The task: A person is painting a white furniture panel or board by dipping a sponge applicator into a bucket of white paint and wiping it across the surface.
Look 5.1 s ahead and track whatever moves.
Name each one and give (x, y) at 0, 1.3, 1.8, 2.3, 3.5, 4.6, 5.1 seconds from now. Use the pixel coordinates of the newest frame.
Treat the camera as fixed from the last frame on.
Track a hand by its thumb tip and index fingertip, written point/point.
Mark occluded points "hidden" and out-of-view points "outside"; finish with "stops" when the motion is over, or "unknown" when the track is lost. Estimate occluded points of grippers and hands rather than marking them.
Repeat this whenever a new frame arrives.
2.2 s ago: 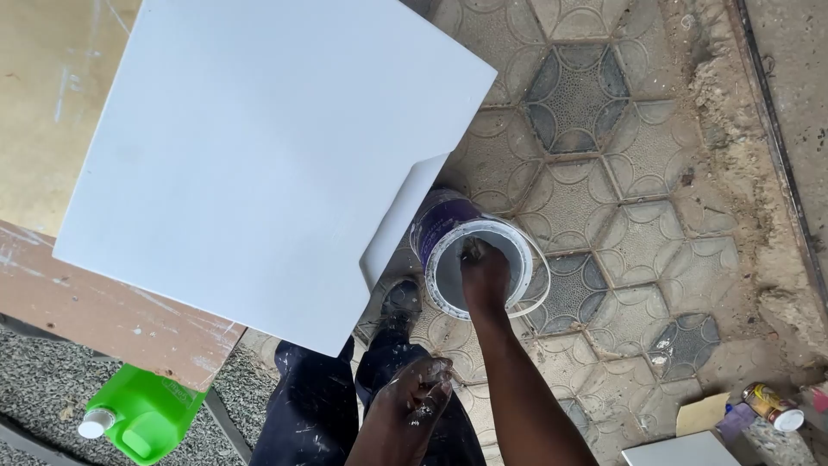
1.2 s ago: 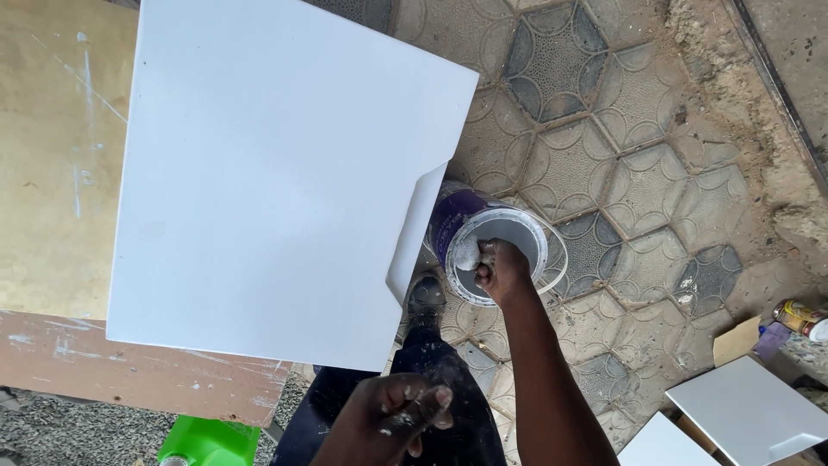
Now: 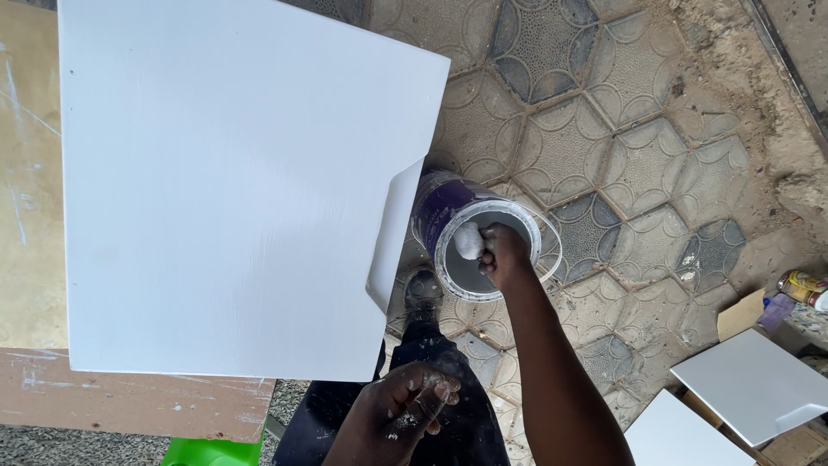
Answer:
white sponge applicator: (470, 241) (456, 268) (442, 266) (391, 208) (380, 303) (378, 245) (368, 323)
white furniture panel with handle recess: (239, 192) (239, 192) (239, 192) (252, 192) (257, 191) stops
left hand: (443, 386)/(457, 391) (400, 383)/(422, 378) outside (62, 105)/outside (76, 102)/outside (81, 94)/outside (82, 94)/outside
right hand: (488, 235)/(489, 237) (468, 253)/(476, 259) (466, 276)/(454, 250) (404, 211)/(411, 196) (389, 287)/(375, 283) (395, 251)/(384, 232) (379, 316)/(363, 314)

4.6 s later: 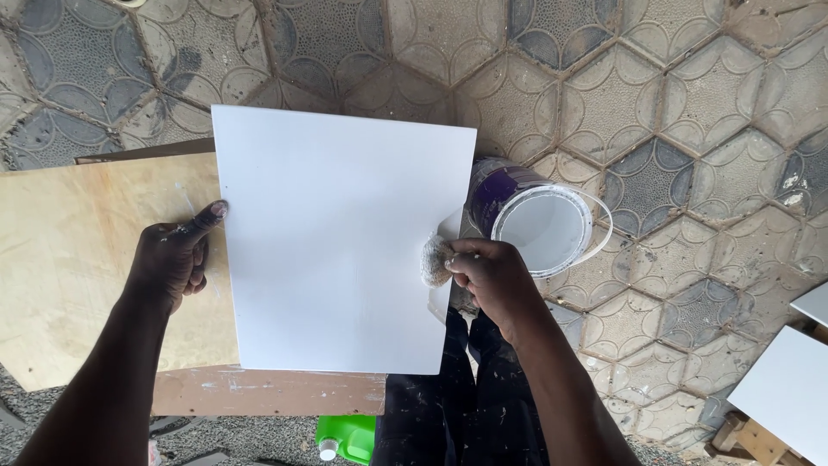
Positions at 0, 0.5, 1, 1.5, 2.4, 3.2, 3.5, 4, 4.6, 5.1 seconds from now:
white sponge applicator: (436, 260) (441, 320) (450, 341) (433, 309) (535, 165) (414, 389) (451, 355) (524, 165) (490, 70) (404, 165)
white furniture panel with handle recess: (342, 243) (342, 240) (341, 238) (344, 237) (339, 241) (341, 230) (339, 228) (339, 228) (318, 252) (293, 274)
left hand: (226, 205)/(189, 256) (226, 204)/(193, 257) (226, 203)/(191, 255) (226, 203)/(189, 258) (222, 205)/(185, 258) (224, 201)/(201, 253) (146, 251)/(196, 299) (393, 409)/(428, 385) (382, 428)/(423, 373) (306, 382)/(348, 390)
right hand: (449, 264)/(439, 247) (448, 314)/(436, 313) (465, 331)/(480, 344) (447, 312)/(430, 309) (555, 179)/(538, 188) (427, 396)/(421, 398) (455, 356)/(455, 344) (548, 163)/(534, 167) (517, 67)/(504, 81) (398, 166)/(407, 150)

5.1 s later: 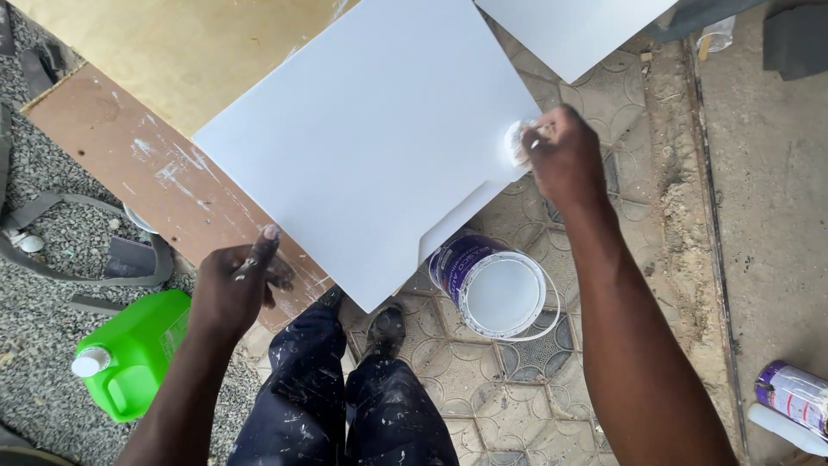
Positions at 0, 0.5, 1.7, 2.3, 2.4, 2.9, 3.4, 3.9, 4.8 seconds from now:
white sponge applicator: (520, 142) (317, 330) (468, 248) (430, 236) (424, 246) (441, 284) (492, 208) (538, 200) (550, 196)
white furniture panel with handle recess: (370, 132) (381, 123) (394, 132) (396, 128) stops
left hand: (278, 226)/(293, 273) (265, 192)/(291, 266) (245, 195)/(278, 269) (260, 189)/(277, 264) stops
right hand: (520, 138)/(531, 136) (317, 336)/(327, 316) (470, 259)/(472, 238) (445, 235)/(440, 231) (437, 244)/(434, 239) (447, 286)/(445, 275) (499, 218)/(500, 200) (533, 201)/(547, 193) (557, 197)/(580, 193)

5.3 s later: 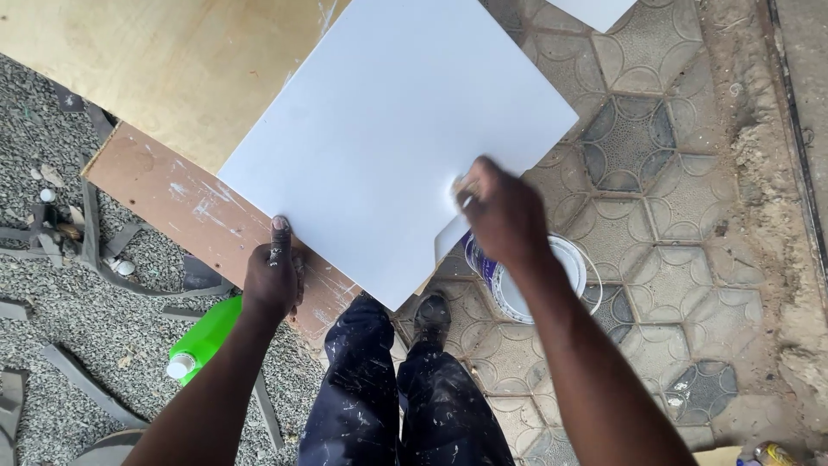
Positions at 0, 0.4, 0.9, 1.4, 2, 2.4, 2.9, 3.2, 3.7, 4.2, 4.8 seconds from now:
white sponge applicator: (462, 193) (370, 343) (594, 164) (623, 82) (412, 245) (423, 330) (479, 292) (436, 250) (422, 336) (497, 301) (513, 281)
white furniture panel with handle recess: (399, 135) (400, 134) (400, 137) (397, 130) (394, 130) (394, 125) (398, 127) (399, 130) (392, 125) (383, 159) (383, 159)
left hand: (280, 218)/(304, 277) (276, 215)/(294, 281) (289, 219)/(302, 285) (302, 220)/(304, 287) (298, 220)/(294, 299) (297, 223)/(296, 298) (308, 228)/(318, 291) (307, 230)/(318, 291) (304, 245)/(328, 268) (322, 263)/(336, 290) (470, 348)/(472, 347)
right hand: (465, 191)/(469, 182) (374, 345)/(376, 335) (609, 175)/(592, 166) (647, 98)/(627, 93) (410, 250)/(421, 241) (432, 334)/(441, 322) (496, 297)/(499, 284) (435, 254)/(438, 247) (436, 330)/(435, 326) (516, 304)/(510, 291) (526, 254)/(525, 257)

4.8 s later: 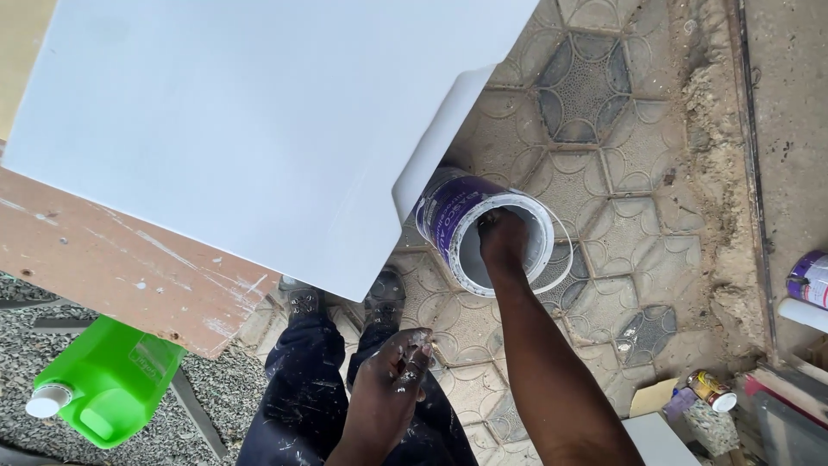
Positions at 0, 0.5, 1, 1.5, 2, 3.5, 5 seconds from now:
white sponge applicator: (474, 253) (483, 237) (473, 260) (489, 256) (486, 264) (494, 247) (499, 231)
left hand: (429, 346)/(431, 341) (435, 331)/(434, 312) (432, 304)/(450, 286) (423, 259)/(439, 262) (432, 258)/(441, 265) (446, 261)/(445, 255) (437, 257)/(444, 250)
right hand: (485, 218)/(483, 223) (499, 231)/(491, 228) (477, 255)/(475, 255) (502, 263)/(495, 257) (497, 256)/(502, 252) (510, 243)/(507, 239) (493, 235)/(493, 226)

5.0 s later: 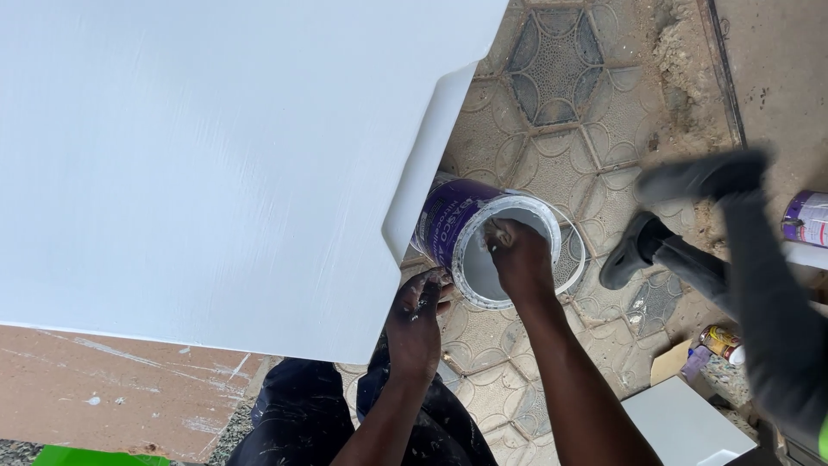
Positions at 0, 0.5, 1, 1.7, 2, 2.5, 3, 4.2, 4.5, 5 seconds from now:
white sponge applicator: (497, 234) (493, 227) (481, 265) (482, 264) (501, 293) (473, 245) (457, 164) (518, 72) (507, 112) (430, 230)
left hand: (436, 280)/(442, 269) (431, 274)/(439, 267) (437, 281)/(441, 277) (434, 276)/(440, 271) (427, 275)/(441, 272) (370, 272)/(396, 230) (365, 251)/(384, 219) (345, 206)/(362, 185) (332, 201)/(350, 180) (326, 219)/(344, 198)
right hand: (491, 240)/(489, 230) (488, 231)/(485, 230) (483, 264)/(486, 258) (500, 267)/(492, 260) (513, 272)/(491, 268) (509, 253)/(498, 230) (490, 209)/(431, 185) (547, 114)/(507, 67) (532, 118)/(527, 116) (432, 201)/(404, 200)

